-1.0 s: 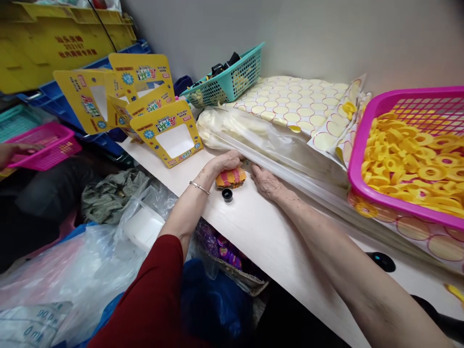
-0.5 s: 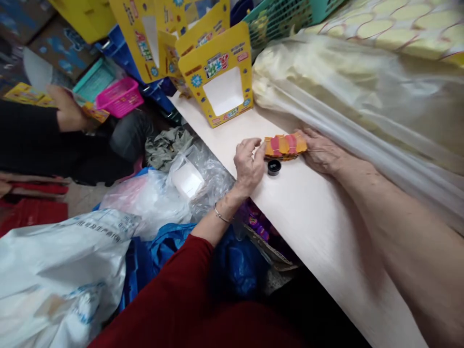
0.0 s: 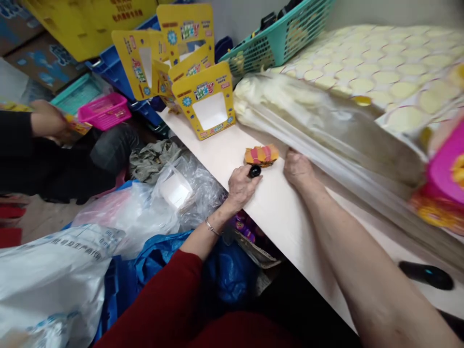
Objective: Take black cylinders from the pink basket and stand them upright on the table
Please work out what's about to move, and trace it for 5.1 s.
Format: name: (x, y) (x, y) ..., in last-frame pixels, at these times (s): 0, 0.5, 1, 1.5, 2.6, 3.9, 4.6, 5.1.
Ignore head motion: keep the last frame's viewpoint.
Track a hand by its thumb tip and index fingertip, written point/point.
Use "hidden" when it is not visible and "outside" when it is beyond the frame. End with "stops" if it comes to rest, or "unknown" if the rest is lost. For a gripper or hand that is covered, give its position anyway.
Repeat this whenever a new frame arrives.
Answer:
black plastic cylinder: (254, 172) (249, 199) (258, 226) (258, 227) (257, 230) hidden (239, 210) (245, 215)
orange and pink card bundle: (261, 156) (261, 156) (261, 156) (261, 156) (261, 156) (261, 156) (251, 158) (243, 144)
left hand: (259, 176)/(254, 169) (249, 201)/(253, 192) (266, 223)/(267, 220) (267, 225)/(265, 224) (265, 225)/(267, 225) (250, 214)/(251, 220) (247, 208)/(245, 206) (250, 215)/(249, 215)
right hand: (286, 156)/(282, 156) (292, 196)/(279, 186) (267, 222)/(261, 207) (269, 215)/(258, 211) (254, 148)/(253, 146) (238, 229)/(232, 220) (246, 176)/(244, 169) (350, 186)/(332, 183)

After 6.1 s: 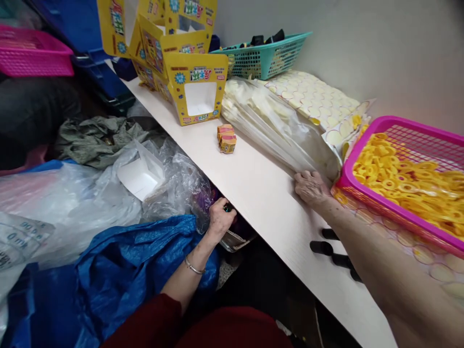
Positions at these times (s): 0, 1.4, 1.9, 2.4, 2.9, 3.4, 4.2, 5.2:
black plastic cylinder: (228, 208) (236, 215) (238, 222) (261, 257) outside (384, 321) (382, 326) (386, 331)
left hand: (232, 208)/(231, 207) (245, 215)/(242, 211) (246, 223)/(244, 222) (263, 258)/(270, 252) outside (375, 332)/(390, 316) (382, 339)/(386, 334) (385, 342)/(390, 337)
right hand: (299, 185)/(298, 191) (288, 175)/(292, 175) (286, 182)/(277, 182) (272, 266)/(258, 266) outside outside outside outside

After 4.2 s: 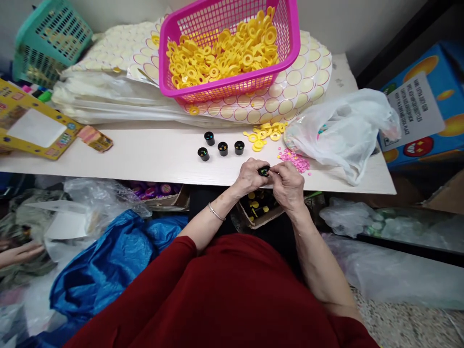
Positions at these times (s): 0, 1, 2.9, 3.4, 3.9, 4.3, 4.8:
yellow ring-shaped plastic lid: hidden hidden hidden (288, 141) (266, 175) (267, 170) (267, 170)
left hand: (270, 178)/(269, 173) (270, 178)/(272, 173) (271, 184)/(270, 172) (266, 165)/(259, 155) (273, 170)/(262, 175) (266, 165)/(264, 170) (268, 165)/(266, 170)
right hand: (271, 170)/(267, 173) (272, 168)/(269, 172) (265, 146)/(259, 149) (285, 140)/(289, 144) (261, 178)/(259, 168) (264, 172)/(263, 168) (264, 173)/(263, 171)

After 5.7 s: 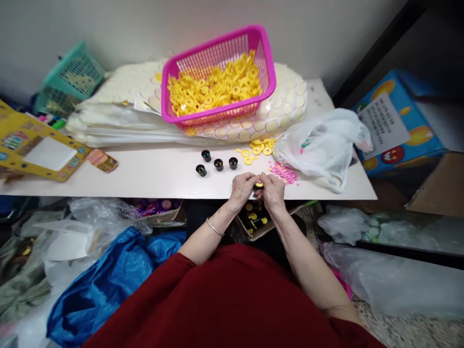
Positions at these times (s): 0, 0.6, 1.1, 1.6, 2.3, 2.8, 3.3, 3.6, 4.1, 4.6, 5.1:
black plastic cylinder: (258, 187) (265, 212) (260, 231) (259, 228) (254, 216) hidden hidden hidden hidden hidden hidden
black plastic cylinder: (233, 162) (233, 162) (233, 162) (233, 162) (233, 162) (234, 162) (259, 178) stops
yellow ring-shaped plastic lid: (259, 184) (266, 209) (264, 232) (262, 227) (256, 215) hidden hidden hidden hidden hidden hidden
yellow ring-shaped plastic lid: hidden hidden hidden hidden hidden hidden hidden hidden hidden (264, 147) (274, 155)
left hand: (263, 173)/(259, 178) (272, 223)/(270, 206) (268, 246)/(270, 232) (265, 239)/(265, 228) (249, 211)/(253, 201) (242, 165)/(236, 158) (264, 183)/(262, 177) (265, 185)/(264, 179) (259, 185)/(264, 180) (265, 185)/(263, 180) (265, 186)/(262, 177)
right hand: (258, 170)/(262, 180) (268, 194)/(265, 203) (261, 238)/(263, 222) (258, 235)/(254, 219) (252, 218)/(251, 213) (257, 220)/(256, 220) (300, 182)/(296, 183) (272, 179)/(269, 181) (262, 177)/(259, 181) (260, 151)/(259, 154) (273, 156)/(271, 158)

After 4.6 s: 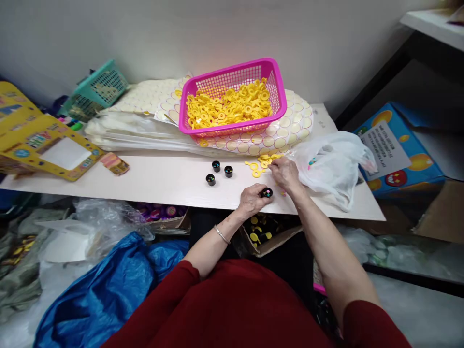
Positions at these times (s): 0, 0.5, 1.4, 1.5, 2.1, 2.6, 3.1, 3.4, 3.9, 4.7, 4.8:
black plastic cylinder: (266, 193) (266, 193) (265, 194) (263, 193) (268, 196) (269, 198) (268, 190) (274, 224) (276, 305) (269, 270) (266, 258)
yellow ring-shaped plastic lid: (273, 162) (281, 171) (271, 192) (270, 191) (270, 192) (269, 196) (267, 189) (272, 217) (272, 277) (268, 255) (265, 247)
left hand: (272, 199)/(270, 194) (272, 200)/(269, 192) (271, 199)/(267, 179) (269, 198)/(265, 177) (276, 187)/(266, 188) (275, 186)/(266, 188) (275, 195)/(264, 183) (277, 230)/(270, 212) (273, 294)/(279, 271) (269, 278)/(274, 257) (267, 259)/(270, 233)
right hand: (268, 166)/(267, 169) (281, 172)/(278, 174) (269, 195)/(271, 188) (267, 194)/(267, 187) (264, 193)/(267, 187) (268, 185)/(271, 191) (271, 185)/(271, 190) (275, 214)/(275, 216) (276, 263)/(270, 260) (262, 259)/(259, 239) (259, 247)/(258, 229)

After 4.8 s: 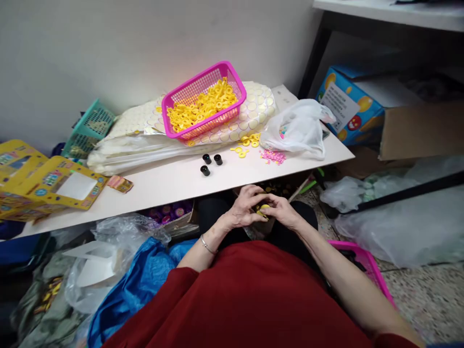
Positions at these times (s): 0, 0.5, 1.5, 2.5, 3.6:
black plastic cylinder: (218, 159) (220, 159) (258, 169) stops
left hand: (267, 216)/(264, 196) (223, 163)/(222, 159) (261, 173)/(258, 166) stops
right hand: (260, 211)/(256, 199) (268, 208)/(265, 204) (263, 162)/(261, 166) (267, 164)/(270, 166) (255, 171)/(254, 169)

